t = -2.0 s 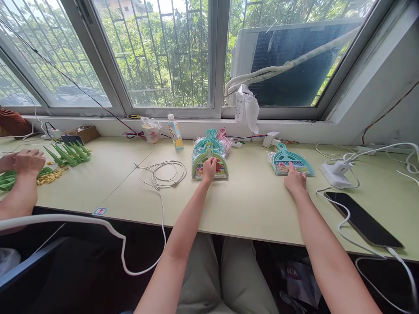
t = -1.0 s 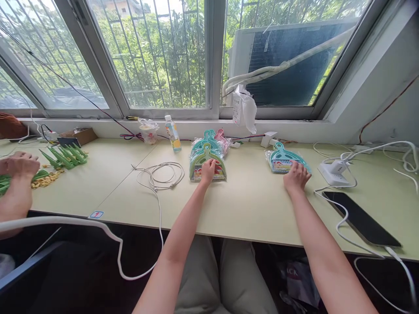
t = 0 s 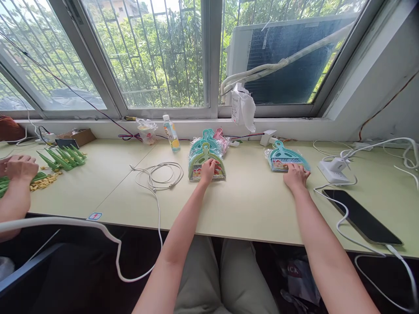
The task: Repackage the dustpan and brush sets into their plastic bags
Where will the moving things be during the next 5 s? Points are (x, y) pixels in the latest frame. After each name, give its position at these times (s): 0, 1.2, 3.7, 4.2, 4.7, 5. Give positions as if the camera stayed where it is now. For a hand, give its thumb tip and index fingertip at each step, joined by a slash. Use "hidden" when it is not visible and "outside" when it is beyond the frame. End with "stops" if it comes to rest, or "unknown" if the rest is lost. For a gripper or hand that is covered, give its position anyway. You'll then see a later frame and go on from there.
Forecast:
light green dustpan: (207, 163) (207, 163) (223, 154) (219, 161) (218, 162) (220, 173)
green hand brush with grey bristles: (206, 166) (206, 166) (223, 158) (219, 164) (218, 164) (222, 173)
colorful paper label card: (207, 174) (207, 174) (228, 165) (228, 169) (227, 169) (231, 174)
clear plastic bag: (207, 167) (207, 167) (223, 157) (219, 163) (218, 163) (219, 172)
right hand: (288, 173)/(284, 166) (293, 167)/(291, 156) (234, 164)/(239, 163) (232, 164)/(237, 159) (232, 164)/(235, 158) (234, 166)/(234, 159)

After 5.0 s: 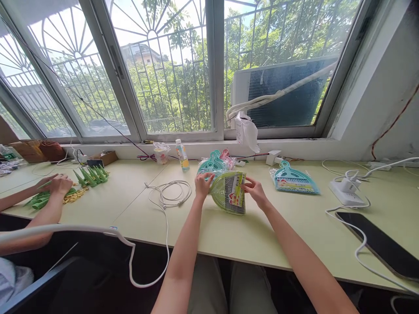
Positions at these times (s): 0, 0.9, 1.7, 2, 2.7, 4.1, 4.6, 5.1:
light green dustpan: (227, 191) (242, 176) (242, 177) (238, 179) (233, 182) hidden (240, 215) (241, 215)
green hand brush with grey bristles: (228, 191) (242, 179) (241, 179) (237, 181) (233, 185) (267, 180) (270, 203) (271, 206)
colorful paper label card: (237, 192) (250, 180) (250, 180) (249, 181) hidden hidden hidden hidden
clear plastic bag: (225, 190) (208, 175) (174, 189) stops
left hand: (214, 174)/(213, 175) (206, 173)/(205, 174) (205, 172)/(203, 166) (224, 175)/(222, 172) (219, 174)/(222, 174) unknown
right hand: (239, 184)/(239, 178) (255, 176)/(258, 174) (254, 178)/(257, 177) (251, 179)/(253, 178) unknown

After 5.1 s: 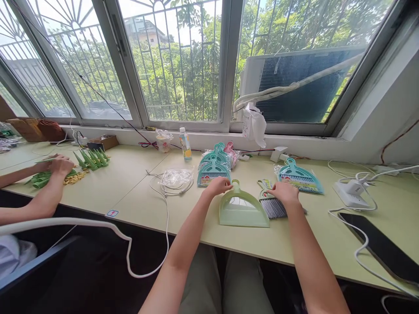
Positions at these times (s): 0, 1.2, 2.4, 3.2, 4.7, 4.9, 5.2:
light green dustpan: (242, 208) (259, 216) (259, 214) (244, 177) (242, 174) stops
green hand brush with grey bristles: (272, 201) (261, 211) (261, 211) (243, 181) (241, 175) stops
colorful paper label card: hidden (269, 182) (269, 182) (265, 177) (249, 180) stops
left hand: (234, 187)/(228, 191) (235, 190)/(232, 186) (238, 191)/(241, 191) (241, 180)/(240, 176) (244, 180)/(238, 170) unknown
right hand: (266, 190)/(273, 191) (251, 199)/(257, 199) (249, 201)/(256, 201) (263, 171)/(260, 174) (252, 176)/(253, 178) stops

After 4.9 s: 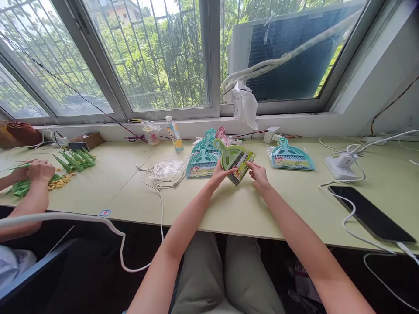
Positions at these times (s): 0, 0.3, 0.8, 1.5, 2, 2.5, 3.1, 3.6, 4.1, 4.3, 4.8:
colorful paper label card: (244, 166) (242, 164) (239, 161) (245, 157) (241, 163) (239, 162) (237, 159) (239, 159) stops
clear plastic bag: (168, 169) (168, 169) (168, 169) (168, 169) (168, 169) (168, 169) (168, 169) (168, 169) (168, 169) (167, 171) (179, 151)
right hand: (246, 161)/(246, 164) (244, 161)/(245, 163) (244, 159)/(252, 159) (248, 159)/(250, 157) (240, 163)/(246, 163) (243, 160)/(251, 156) (238, 164)/(238, 161) (239, 163)/(238, 160) (242, 162)/(242, 159) stops

